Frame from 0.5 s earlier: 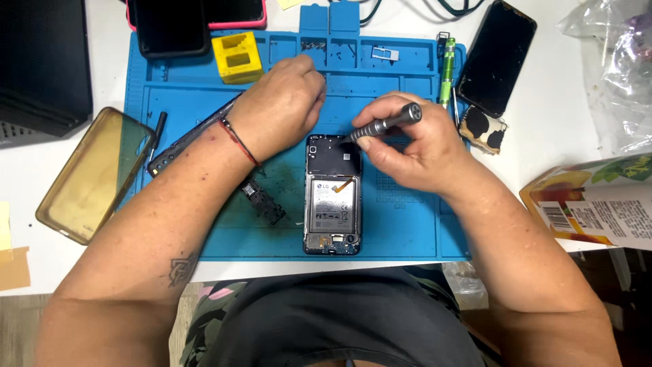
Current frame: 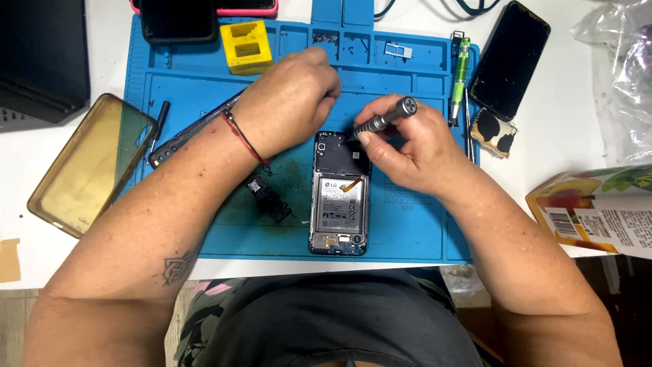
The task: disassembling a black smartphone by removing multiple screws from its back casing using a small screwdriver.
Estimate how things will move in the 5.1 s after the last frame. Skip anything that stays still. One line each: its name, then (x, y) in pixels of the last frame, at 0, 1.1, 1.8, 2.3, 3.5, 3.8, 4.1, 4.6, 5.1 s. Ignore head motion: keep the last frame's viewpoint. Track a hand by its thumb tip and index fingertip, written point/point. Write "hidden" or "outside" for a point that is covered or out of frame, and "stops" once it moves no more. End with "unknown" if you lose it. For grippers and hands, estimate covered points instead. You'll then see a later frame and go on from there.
gray metal precision screwdriver: (379, 122) (369, 121) (368, 116) (353, 99) (355, 93) (353, 92) (352, 93) (357, 96) (368, 109)
left hand: (328, 97)/(331, 100) (355, 91)/(354, 91) (371, 126)/(384, 107) (367, 109)/(364, 95) (368, 104)/(357, 91) (368, 104)/(355, 90) (370, 105)/(356, 88) (369, 106)/(370, 88) (336, 89)/(351, 77)
right hand: (363, 135)/(361, 121) (349, 136)/(354, 125) (370, 147)/(384, 151) (380, 85)/(393, 70) (367, 105)/(373, 47) (372, 123)/(380, 54) (395, 61)/(431, 9) (363, 137)/(348, 84) (350, 130)/(352, 108)

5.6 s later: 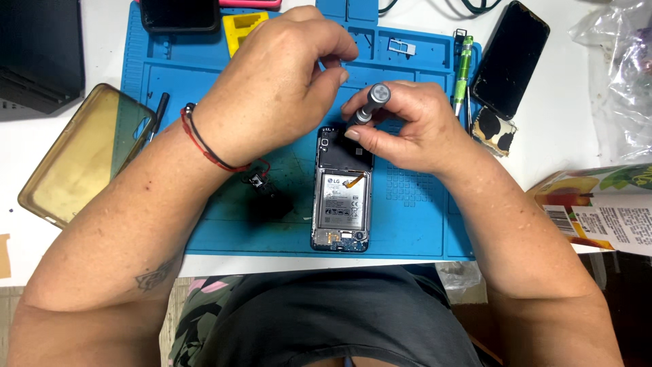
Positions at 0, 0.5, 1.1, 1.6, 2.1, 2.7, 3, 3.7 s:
gray metal precision screwdriver: (366, 110) (369, 110) (392, 75) (375, 103) (375, 103) (368, 101) (375, 104) (365, 85)
left hand: (327, 69)/(347, 61) (329, 70)/(348, 59) (351, 114)/(354, 100) (331, 91)/(330, 92) (335, 91)/(334, 92) (384, 101)/(379, 83) (388, 113)/(391, 98) (383, 92)/(373, 81)
right hand: (347, 132)/(349, 113) (349, 131)/(350, 113) (369, 91)/(374, 69) (352, 122)/(354, 102) (352, 120)/(354, 105) (348, 122)/(351, 111) (369, 133)/(371, 126) (388, 81)/outside

